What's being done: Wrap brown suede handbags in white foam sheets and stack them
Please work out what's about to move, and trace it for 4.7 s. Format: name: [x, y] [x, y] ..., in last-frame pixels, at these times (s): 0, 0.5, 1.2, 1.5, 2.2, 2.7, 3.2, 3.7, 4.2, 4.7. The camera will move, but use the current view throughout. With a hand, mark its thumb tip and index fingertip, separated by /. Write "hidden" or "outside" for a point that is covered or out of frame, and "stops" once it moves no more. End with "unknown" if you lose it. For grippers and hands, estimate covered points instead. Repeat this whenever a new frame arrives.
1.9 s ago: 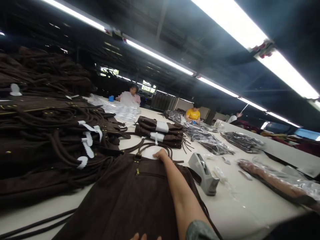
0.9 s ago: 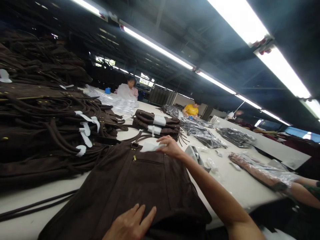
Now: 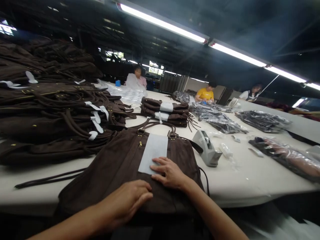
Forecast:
white foam sheet strip: [154, 154] [158, 155] outside outside [151, 180] [151, 177] [154, 171] [155, 169] [154, 171] [155, 173]
left hand: [150, 195]/[152, 199] [155, 171]/[161, 164] [157, 186]/[162, 167] [153, 210]/[163, 171] [149, 168]/[152, 173] [151, 154]/[149, 158] [155, 153]/[150, 156] [156, 151]/[150, 153] [155, 149]/[158, 151] [159, 168]/[161, 157]
right hand: [153, 177]/[149, 168] [167, 214]/[165, 227] outside outside/[170, 235] [159, 175]/[169, 182] [161, 161]/[162, 161] [167, 160]/[168, 158] [165, 171]/[165, 173] [165, 171]/[162, 172] [165, 172]/[165, 174]

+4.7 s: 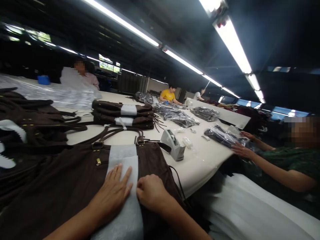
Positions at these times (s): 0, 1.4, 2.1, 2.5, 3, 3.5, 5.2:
piece of clear tape: hidden [186, 142] [146, 153] [128, 155] [127, 161] [128, 164] hidden
piece of clear tape: hidden hidden hidden hidden hidden [168, 134] [117, 159]
left hand: [129, 185]/[130, 170] [128, 185]/[125, 169] [131, 186]/[128, 169] [131, 186]/[128, 169] [130, 186]/[127, 170] [130, 187]/[127, 173] [129, 193]/[127, 174]
right hand: [136, 187]/[136, 190] [186, 145]/[187, 149] [148, 149]/[149, 152] [125, 151]/[129, 153] [124, 158]/[131, 158] [167, 139]/[168, 142] [114, 153]/[118, 156]

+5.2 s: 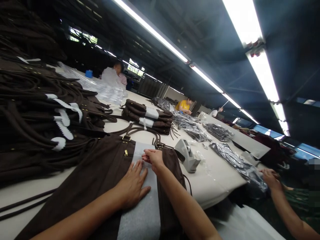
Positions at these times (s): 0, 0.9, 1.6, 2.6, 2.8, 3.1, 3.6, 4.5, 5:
left hand: [150, 188]/[147, 170] [145, 165]/[144, 166] [143, 163]/[142, 170] unknown
right hand: [141, 148]/[143, 152] [151, 156]/[146, 149] [153, 160]/[144, 154] [141, 155]/[145, 162] [140, 153]/[148, 155] [143, 147]/[146, 150] [147, 150]/[148, 157] [143, 152]/[145, 153] [142, 155]/[142, 155]

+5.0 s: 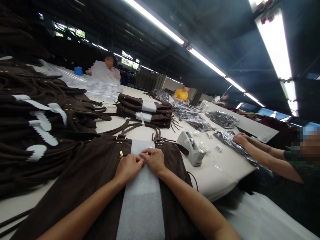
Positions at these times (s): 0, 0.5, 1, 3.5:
left hand: [143, 160]/[143, 167] [142, 160]/[141, 169] [143, 163]/[140, 172] [138, 172]/[134, 174]
right hand: [141, 154]/[141, 153] [139, 151]/[146, 154] [138, 148]/[146, 153] [207, 163]/[209, 169]

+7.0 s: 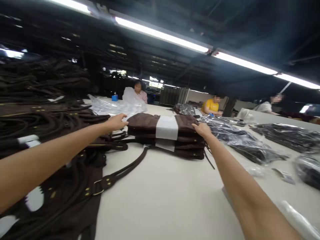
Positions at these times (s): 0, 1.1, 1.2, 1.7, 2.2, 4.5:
brown suede handbag: [164, 125] [173, 127] stops
brown suede handbag: [38, 120] [38, 120] [12, 130] outside outside [136, 235]
left hand: [130, 123]/[129, 119] outside outside unknown

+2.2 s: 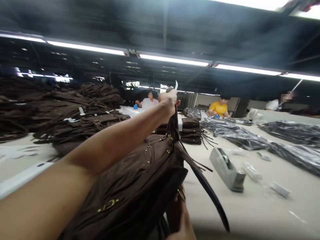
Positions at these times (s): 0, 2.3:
brown suede handbag: [138, 187] [158, 182]
left hand: [177, 90]/[178, 93] [98, 206]/[97, 196]
right hand: outside/[173, 173] [192, 189]/[192, 181]

